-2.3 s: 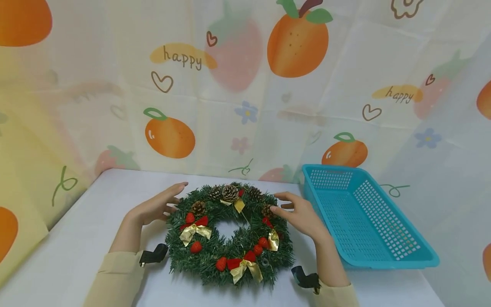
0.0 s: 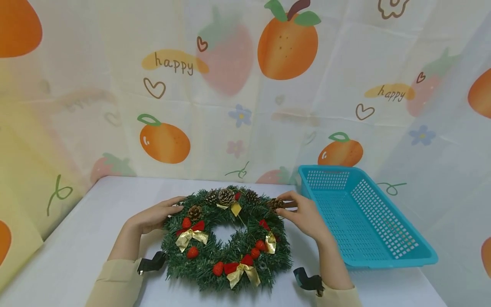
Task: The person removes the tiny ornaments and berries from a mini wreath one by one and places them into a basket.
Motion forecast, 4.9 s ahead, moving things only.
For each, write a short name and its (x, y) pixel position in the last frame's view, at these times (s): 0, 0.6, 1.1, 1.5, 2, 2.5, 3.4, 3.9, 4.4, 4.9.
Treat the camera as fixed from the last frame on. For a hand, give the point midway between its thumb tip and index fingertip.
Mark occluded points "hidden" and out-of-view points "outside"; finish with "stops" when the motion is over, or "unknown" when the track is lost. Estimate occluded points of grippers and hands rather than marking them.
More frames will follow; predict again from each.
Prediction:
brown pine cone: (275, 205) (294, 196) (306, 194) (316, 195) (323, 200) (330, 205) (334, 210) (335, 221) stops
right hand: (272, 204) (290, 195) (303, 193) (312, 192) (318, 199) (325, 202) (330, 205) (331, 203) (332, 202) (325, 196)

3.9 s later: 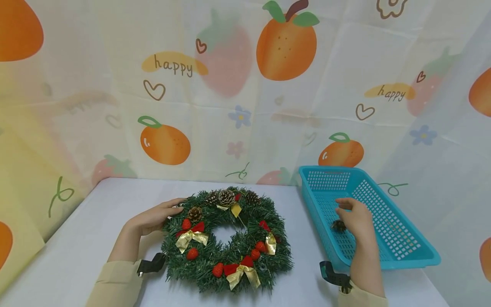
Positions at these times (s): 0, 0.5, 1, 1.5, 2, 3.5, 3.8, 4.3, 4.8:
right hand: (332, 204) (332, 202) (326, 196) (303, 186) (277, 178) (251, 188) stops

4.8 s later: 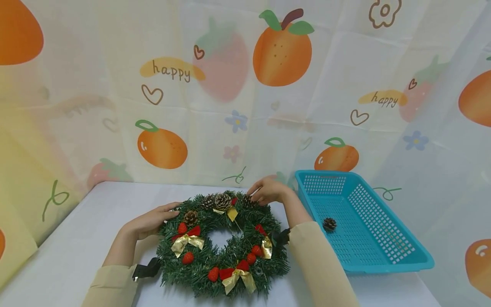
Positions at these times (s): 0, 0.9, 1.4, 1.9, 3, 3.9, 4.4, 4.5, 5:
small white-tipped pine cone: (249, 201) (254, 195) (259, 190) (270, 187) (299, 183) (317, 189) (324, 195) (325, 196) (326, 201)
right hand: (246, 196) (251, 189) (257, 185) (269, 181) (298, 179) (317, 183) (323, 191) (323, 192) (323, 196)

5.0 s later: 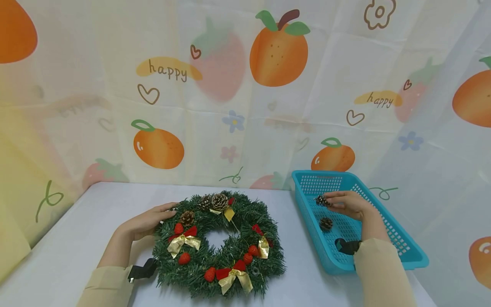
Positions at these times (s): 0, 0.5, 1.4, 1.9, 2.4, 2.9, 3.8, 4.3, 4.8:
small white-tipped pine cone: (322, 201) (316, 218) (316, 218) (316, 218) (316, 218) hidden hidden hidden hidden
right hand: (320, 196) (320, 197) (319, 193) (319, 184) (312, 176) (294, 173) (256, 174) (235, 175) (221, 182)

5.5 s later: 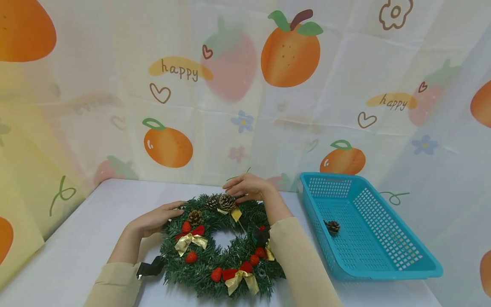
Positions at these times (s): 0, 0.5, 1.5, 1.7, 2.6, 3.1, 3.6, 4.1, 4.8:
large white-tipped pine cone: (227, 202) (226, 201) (228, 199) (229, 197) (249, 185) (260, 178) (274, 176) (290, 173) (306, 177)

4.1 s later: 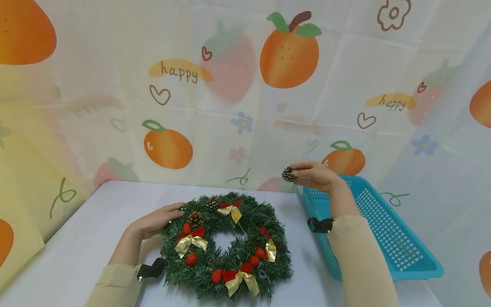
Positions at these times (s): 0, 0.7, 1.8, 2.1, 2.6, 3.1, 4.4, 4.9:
large white-tipped pine cone: (289, 174) (305, 178) (324, 193) (325, 197) (323, 199) (322, 200) (321, 211) (321, 211)
right hand: (287, 169) (303, 172) (322, 187) (322, 192) (320, 194) (318, 195) (323, 199) (322, 191)

